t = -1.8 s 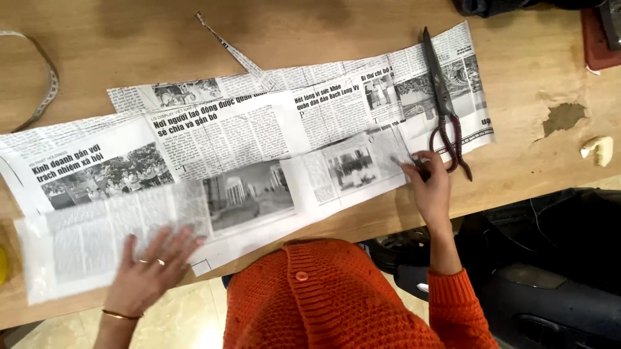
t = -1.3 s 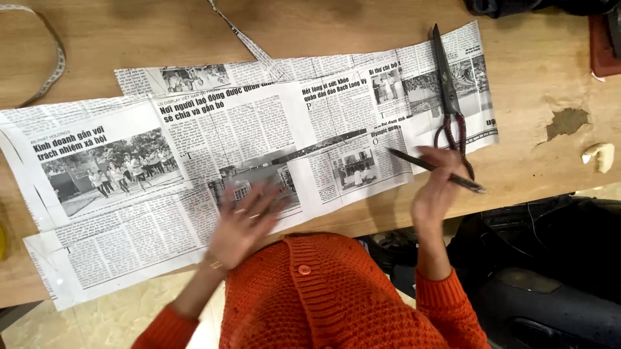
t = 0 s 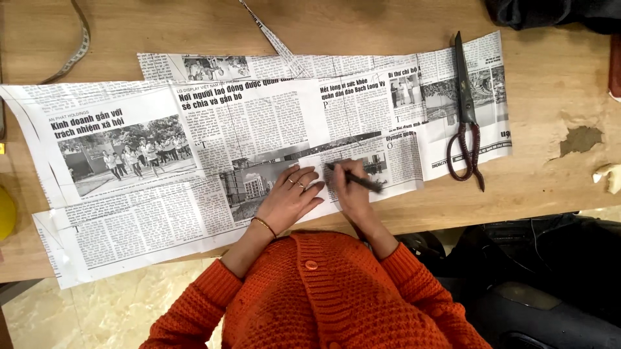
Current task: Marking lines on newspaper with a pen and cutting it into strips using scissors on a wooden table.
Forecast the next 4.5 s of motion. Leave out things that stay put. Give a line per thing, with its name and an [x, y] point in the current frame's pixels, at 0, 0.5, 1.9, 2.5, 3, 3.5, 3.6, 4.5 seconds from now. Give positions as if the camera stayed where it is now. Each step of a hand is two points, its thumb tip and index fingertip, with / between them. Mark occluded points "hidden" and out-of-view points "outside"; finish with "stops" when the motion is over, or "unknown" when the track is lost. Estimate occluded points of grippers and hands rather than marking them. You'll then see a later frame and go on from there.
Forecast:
black pen: [355, 178] [360, 176] [346, 114] [348, 113] [354, 109] [396, 128] [424, 113] [440, 133]
long newspaper strip with headlines and group photo: [218, 131] [218, 131] [218, 131] [218, 131] [218, 131] [218, 131] [218, 131] [249, 155]
left hand: [323, 199]/[319, 186] [322, 199]/[320, 186] [327, 195]/[314, 156] [326, 195]/[314, 155] [326, 195]/[314, 156] [311, 181]/[309, 155] [291, 167]/[291, 144] [271, 202]/[269, 178]
right hand: [335, 165]/[335, 169] [342, 164]/[343, 169] [320, 107]/[326, 117] [324, 103]/[328, 115] [332, 103]/[336, 118] [393, 102]/[393, 102] [408, 102]/[424, 106] [423, 114]/[443, 120]

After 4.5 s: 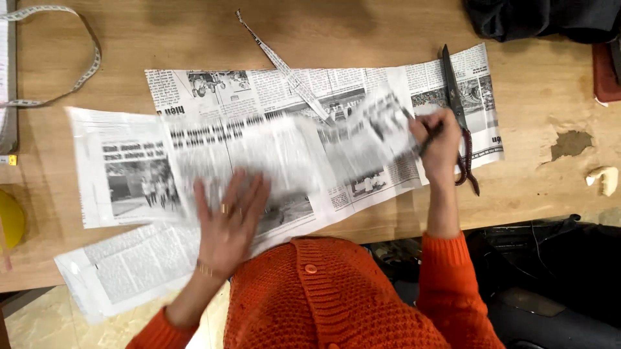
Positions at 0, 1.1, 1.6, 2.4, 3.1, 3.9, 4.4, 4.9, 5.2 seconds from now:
black pen: [430, 138] [475, 136] [469, 26] [339, 128] [457, 164] [483, 163] [480, 107] [474, 103] [474, 103]
large scissors with dark red handles: [457, 116] [457, 116] [457, 116] [457, 116] [467, 129] [456, 136] [430, 139] [433, 141] [440, 144]
long newspaper strip with headlines and group photo: [247, 163] [288, 182] [277, 103] [443, 61] stops
wide tapered newspaper piece with bold headline: [325, 102] [325, 102] [325, 102] [325, 102] [381, 164] [282, 166] [303, 183] [373, 193] [373, 193]
thin newspaper scrap: [284, 70] [284, 70] [284, 70] [313, 63] [483, 129] stops
left hand: [268, 206]/[266, 182] [229, 208]/[223, 183] [189, 147]/[194, 144] [312, 180]/[300, 143] [349, 182]/[339, 152] [276, 203]/[270, 158] [421, 213]/[406, 177] [419, 218]/[412, 186] [416, 212]/[413, 186]
right hand: [413, 121]/[432, 125] [443, 119]/[468, 133] outside/[471, 8] [332, 118]/[340, 124] [443, 168]/[464, 163] [467, 163]/[485, 164] [481, 113]/[489, 105] [448, 170]/[447, 138] [455, 166]/[449, 140]

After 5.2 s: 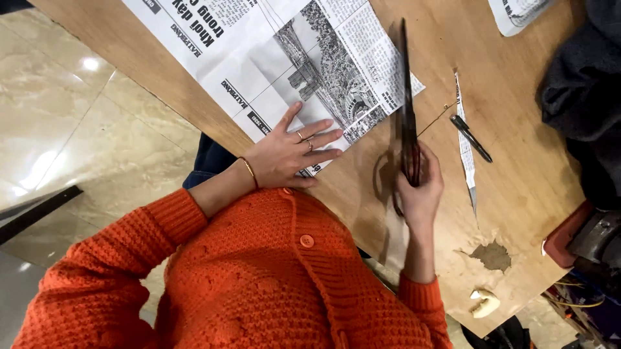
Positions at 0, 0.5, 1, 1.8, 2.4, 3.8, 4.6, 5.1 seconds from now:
large scissors with dark red handles: [408, 131] [403, 215] [378, 196] [375, 198] [377, 196] [362, 163] [401, 199] [400, 190]
left hand: [319, 183]/[341, 153] [326, 179]/[340, 150] [327, 181]/[342, 144] [329, 181]/[342, 140] [325, 148]/[315, 93] [320, 152]/[303, 83] [332, 181]/[344, 146] [334, 181]/[346, 146]
right hand: [396, 175]/[417, 143] [438, 255]/[403, 221] [400, 241]/[376, 197] [395, 231]/[372, 197] [388, 230]/[376, 198] [375, 199]/[364, 166] [428, 233]/[397, 207] [421, 219]/[392, 194]

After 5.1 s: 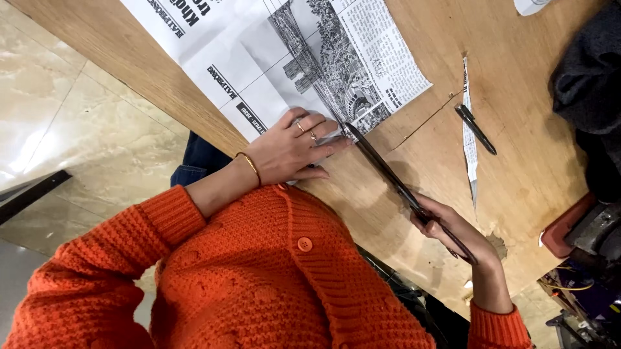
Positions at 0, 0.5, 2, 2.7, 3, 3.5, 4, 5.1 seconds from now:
large scissors with dark red handles: [404, 192] [404, 190] [383, 190] [368, 169] [368, 169] [368, 169] [364, 159] [353, 143]
wide tapered newspaper piece with bold headline: [281, 58] [283, 57] [277, 48] [259, 27] [259, 24] [257, 27] [257, 23] [247, 14]
left hand: [333, 179]/[346, 141] [333, 179]/[345, 142] [345, 131]/[331, 136] [345, 139]/[333, 138] [346, 139]/[334, 139] [347, 138]/[335, 138] [345, 140]/[335, 139] [337, 146]/[333, 145]
right hand: [425, 221]/[393, 190] [424, 219]/[394, 193] [400, 219]/[380, 190] [389, 198]/[360, 169] [386, 197]/[357, 173] [377, 193]/[355, 167] [372, 183]/[355, 161] [372, 169]/[342, 167]

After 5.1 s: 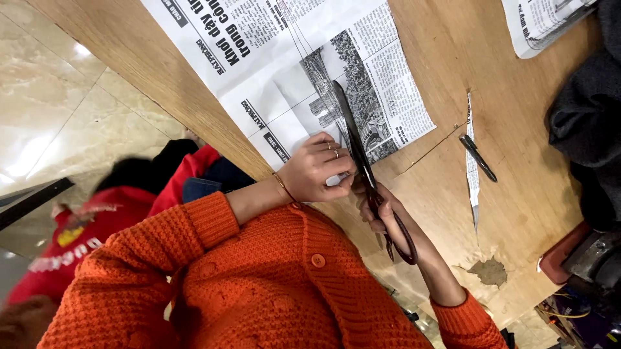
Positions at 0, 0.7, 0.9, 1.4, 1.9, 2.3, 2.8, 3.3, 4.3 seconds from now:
large scissors with dark red handles: [367, 173] [372, 173] [372, 173] [378, 164] [379, 165] [367, 164] [366, 158] [362, 145] [354, 120]
wide tapered newspaper piece with bold headline: [291, 70] [292, 69] [279, 57] [257, 17] stops
left hand: [352, 175]/[348, 173] [308, 101]/[294, 58] [304, 108]/[290, 62] [310, 111]/[298, 65] [313, 113]/[296, 62] [306, 114]/[292, 63] [304, 112]/[293, 63] [306, 111]/[291, 61] [308, 111]/[289, 58]
right hand: [385, 199]/[354, 193] [377, 204]/[359, 187] [382, 202]/[360, 193] [400, 187]/[371, 181] [396, 187]/[367, 181] [377, 189]/[356, 193] [372, 174]/[355, 167] [365, 162]/[353, 160] [358, 134]/[347, 147]

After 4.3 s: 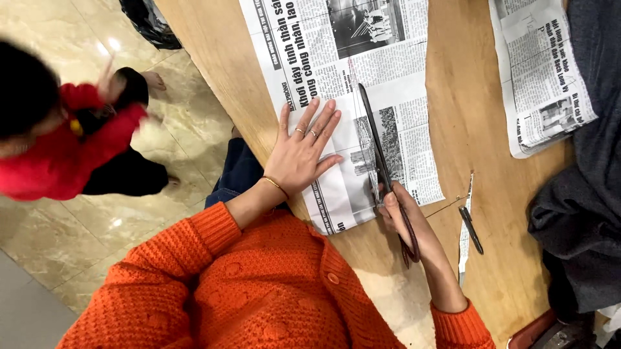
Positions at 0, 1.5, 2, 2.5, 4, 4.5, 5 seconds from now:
large scissors with dark red handles: [384, 173] [418, 204] [394, 237] [398, 251] [372, 217] [371, 204] [371, 201]
wide tapered newspaper piece with bold headline: [349, 85] [349, 85] [349, 85] [345, 98] [347, 93] [349, 88] [348, 85]
left hand: [344, 156]/[342, 111] [355, 241]/[368, 170] [338, 197]/[363, 175] [343, 210]/[362, 184] [338, 211]/[360, 194] stops
right hand: [387, 185]/[372, 193] [418, 228]/[407, 227] [408, 268]/[383, 259] [415, 281]/[391, 284] [374, 238]/[360, 225] [372, 223]/[350, 217] [371, 218]/[356, 212]

